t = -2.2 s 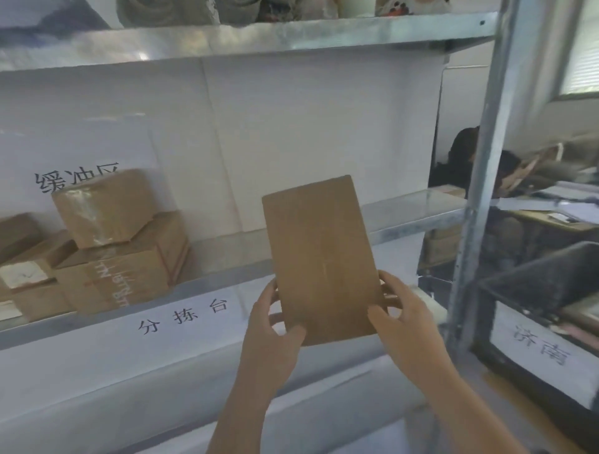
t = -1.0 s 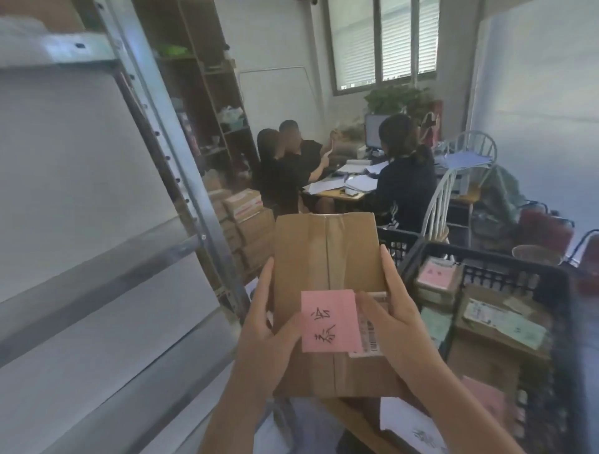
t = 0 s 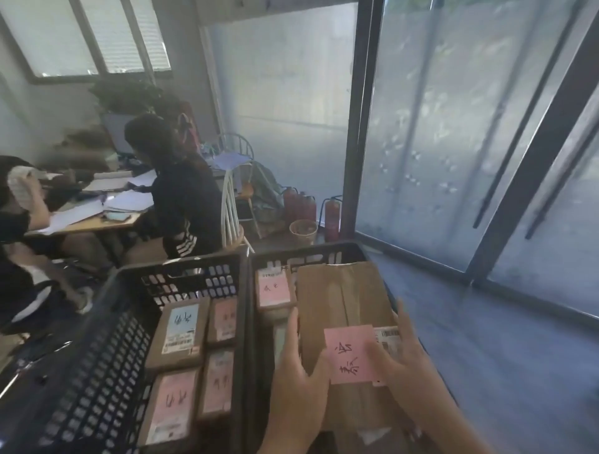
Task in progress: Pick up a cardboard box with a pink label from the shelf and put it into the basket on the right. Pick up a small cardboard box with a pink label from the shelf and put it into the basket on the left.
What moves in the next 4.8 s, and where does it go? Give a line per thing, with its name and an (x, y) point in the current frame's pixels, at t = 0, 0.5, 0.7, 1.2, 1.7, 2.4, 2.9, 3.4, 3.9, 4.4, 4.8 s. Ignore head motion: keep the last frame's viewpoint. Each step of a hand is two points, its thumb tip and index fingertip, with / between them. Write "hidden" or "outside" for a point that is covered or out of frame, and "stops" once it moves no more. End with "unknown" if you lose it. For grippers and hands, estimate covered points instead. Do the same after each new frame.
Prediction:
large flat cardboard box with pink label: (348, 342) (339, 297) (332, 295) stops
left hand: (329, 344)/(293, 300) (328, 292)/(298, 265) (325, 288)/(300, 266) (318, 285)/(298, 268) (303, 281)/(278, 254) (134, 403)/(40, 356) unknown
right hand: (366, 337)/(395, 292) (352, 289)/(366, 260) (346, 287)/(359, 261) (335, 288)/(349, 266) (328, 268)/(344, 236) (176, 385)/(211, 275) unknown

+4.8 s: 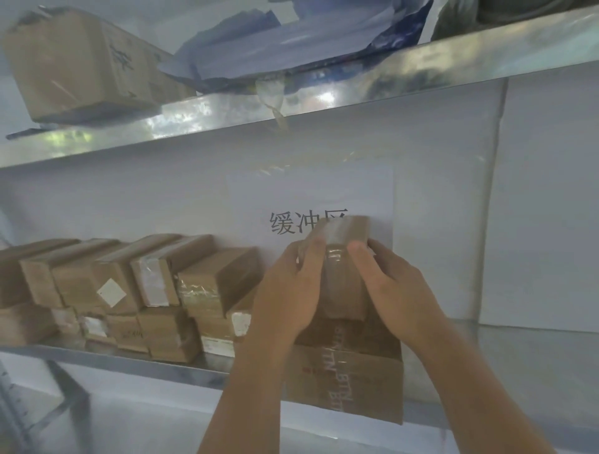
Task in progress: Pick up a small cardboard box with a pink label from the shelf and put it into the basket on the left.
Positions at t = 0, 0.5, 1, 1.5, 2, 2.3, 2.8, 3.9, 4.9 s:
small clear-taped cardboard box with pink label: (342, 267) (360, 266) outside hidden hidden hidden hidden hidden hidden
left hand: (317, 231)/(320, 235) (351, 307)/(339, 240) outside unknown
right hand: (356, 234)/(343, 246) (367, 294)/(398, 220) unknown

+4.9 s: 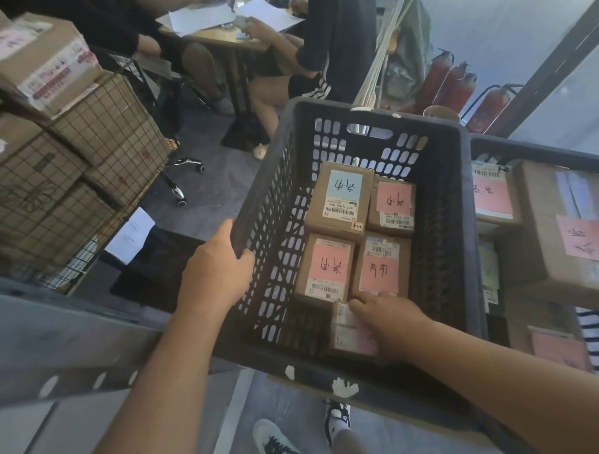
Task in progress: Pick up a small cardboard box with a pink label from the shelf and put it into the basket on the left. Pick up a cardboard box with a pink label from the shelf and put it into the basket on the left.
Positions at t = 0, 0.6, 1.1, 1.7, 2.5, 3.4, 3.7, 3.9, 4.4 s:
left hand: (248, 244)/(238, 220) (266, 247)/(240, 206) (277, 265)/(251, 211) (275, 407)/(205, 339) unknown
right hand: (376, 355)/(354, 308) (352, 341)/(349, 270) (442, 376)/(496, 255) outside/(512, 260) unknown

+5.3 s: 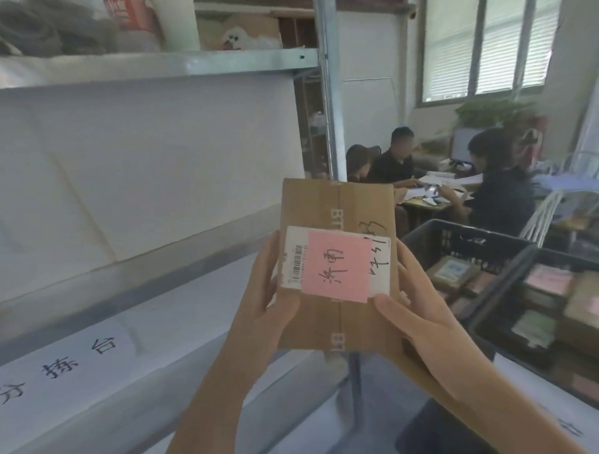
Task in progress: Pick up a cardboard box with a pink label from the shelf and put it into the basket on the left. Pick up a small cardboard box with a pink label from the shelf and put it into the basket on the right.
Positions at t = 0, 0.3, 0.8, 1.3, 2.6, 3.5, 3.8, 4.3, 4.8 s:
cardboard box with BTN tape and pink label: (337, 266) (430, 279) (457, 276) (408, 239) hidden (450, 257) stops
left hand: (302, 285)/(285, 233) (404, 302)/(379, 244) (446, 286)/(416, 244) (400, 254)/(386, 225) unknown
right hand: (374, 291)/(387, 236) (468, 306)/(486, 253) (482, 286)/(508, 246) (391, 229)/(436, 211) unknown

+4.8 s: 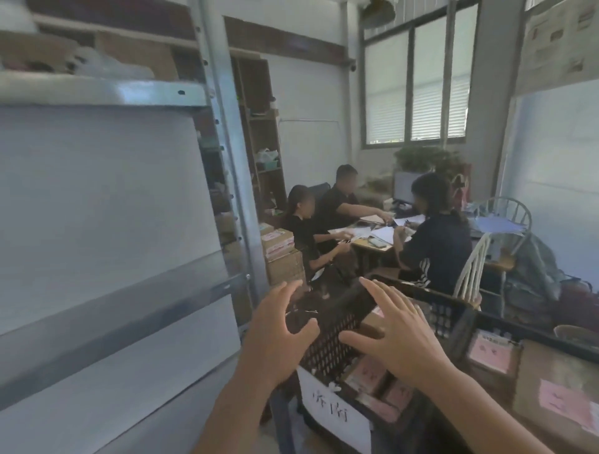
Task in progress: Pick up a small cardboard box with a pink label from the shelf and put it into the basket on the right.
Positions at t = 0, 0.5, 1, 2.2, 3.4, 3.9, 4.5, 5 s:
small narrow cardboard box with pink label: hidden hidden hidden hidden outside (412, 434) outside outside
left hand: (318, 315)/(302, 276) outside unknown
right hand: (341, 330)/(362, 272) outside unknown

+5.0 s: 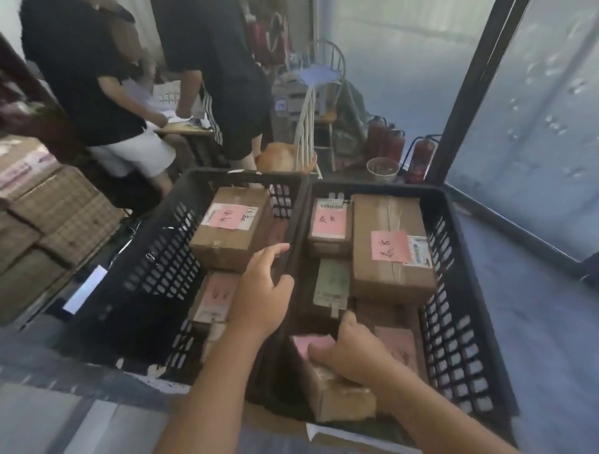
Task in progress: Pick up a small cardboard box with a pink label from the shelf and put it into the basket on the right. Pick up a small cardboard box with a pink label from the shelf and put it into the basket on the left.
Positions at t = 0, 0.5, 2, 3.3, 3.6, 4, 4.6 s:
small narrow cardboard box with pink label: (332, 376) (328, 357) (307, 367) hidden hidden hidden hidden
left hand: (286, 273)/(289, 242) (296, 279)/(298, 253) (298, 283)/(295, 259) unknown
right hand: (309, 345)/(342, 322) (296, 339)/(337, 307) (295, 355)/(327, 332) unknown

